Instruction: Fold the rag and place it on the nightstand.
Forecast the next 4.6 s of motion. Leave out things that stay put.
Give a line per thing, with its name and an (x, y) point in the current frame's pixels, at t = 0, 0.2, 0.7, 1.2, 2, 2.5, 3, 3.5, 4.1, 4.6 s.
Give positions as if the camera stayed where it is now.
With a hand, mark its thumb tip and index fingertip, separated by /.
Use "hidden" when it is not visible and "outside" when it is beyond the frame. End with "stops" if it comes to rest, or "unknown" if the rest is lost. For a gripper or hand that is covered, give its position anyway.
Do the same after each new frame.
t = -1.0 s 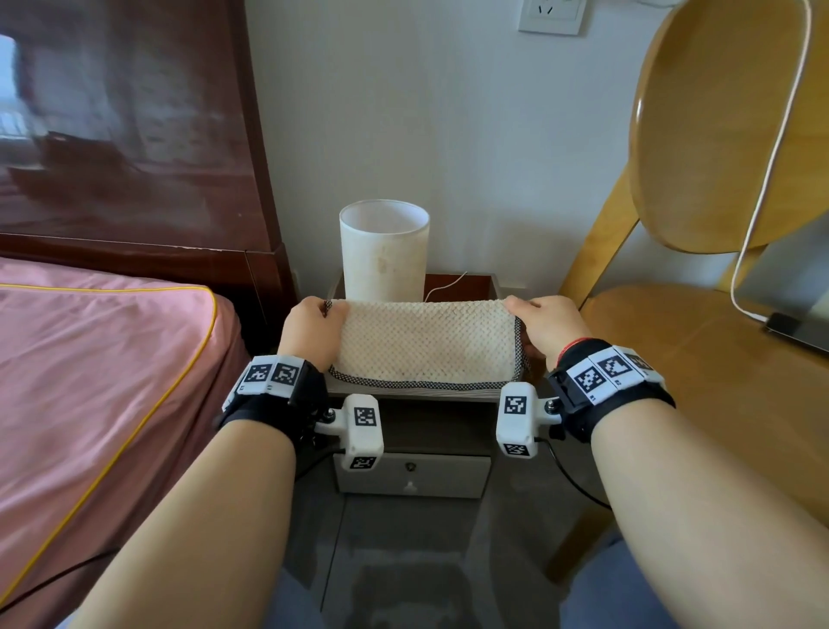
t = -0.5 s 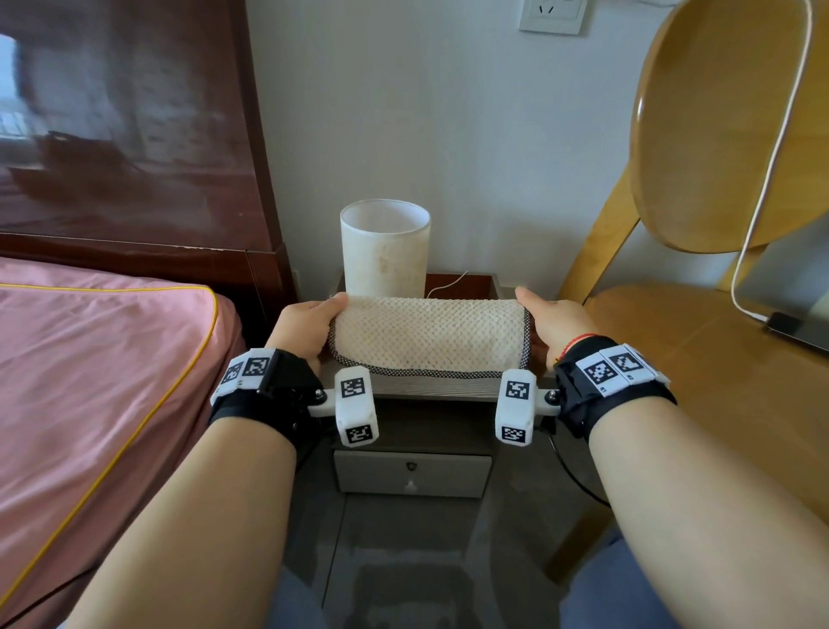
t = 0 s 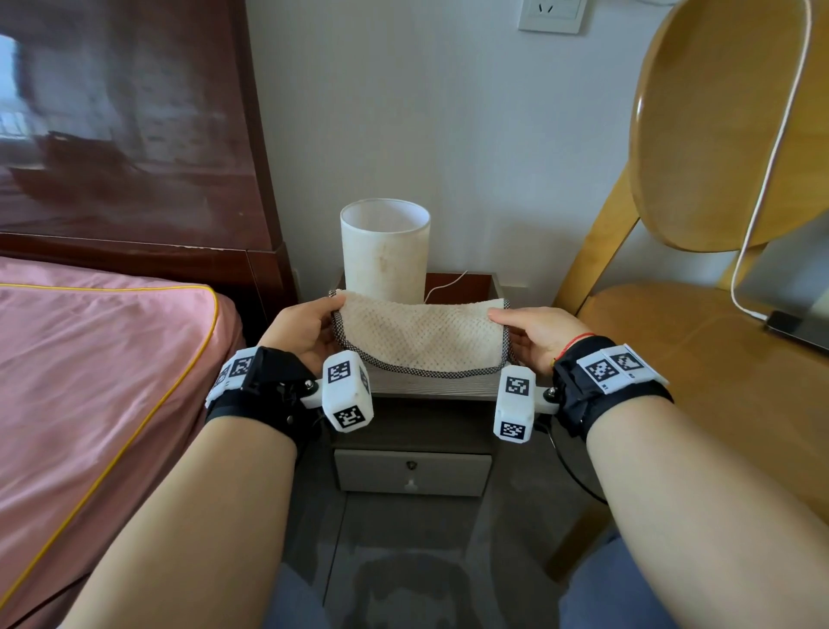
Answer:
cream rag with dark trim: (422, 337) (424, 329) (426, 333) (427, 336) (422, 362) (434, 364) (428, 330) (418, 337) (429, 367) (427, 357)
left hand: (346, 300)/(358, 311) (347, 298)/(360, 310) (350, 304)/(364, 317) (357, 314)/(361, 315) (404, 316)/(403, 322) (401, 283)/(430, 321) (386, 337)/(398, 338) (399, 308)/(402, 305) (427, 328)/(430, 332) (413, 312)/(419, 315)
right hand: (486, 319)/(489, 317) (492, 308)/(497, 314) (494, 292)/(506, 323) (501, 306)/(500, 318) (432, 312)/(439, 320) (430, 300)/(436, 321) (455, 290)/(447, 303) (460, 312)/(461, 311) (446, 310)/(455, 332) (428, 360)/(426, 348)

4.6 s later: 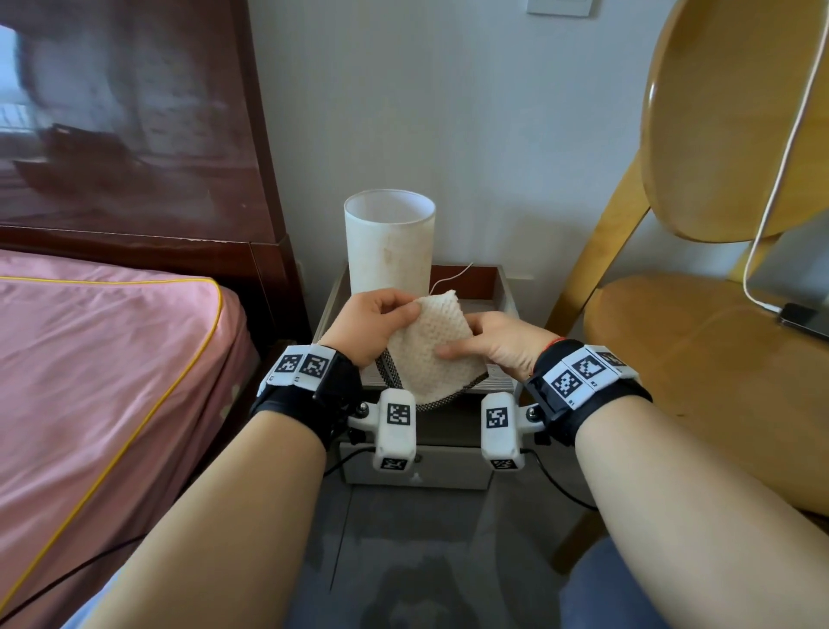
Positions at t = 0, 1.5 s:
left hand: (419, 305)/(424, 308) (425, 371)/(430, 368)
right hand: (433, 353)/(432, 341) (474, 361)/(455, 365)

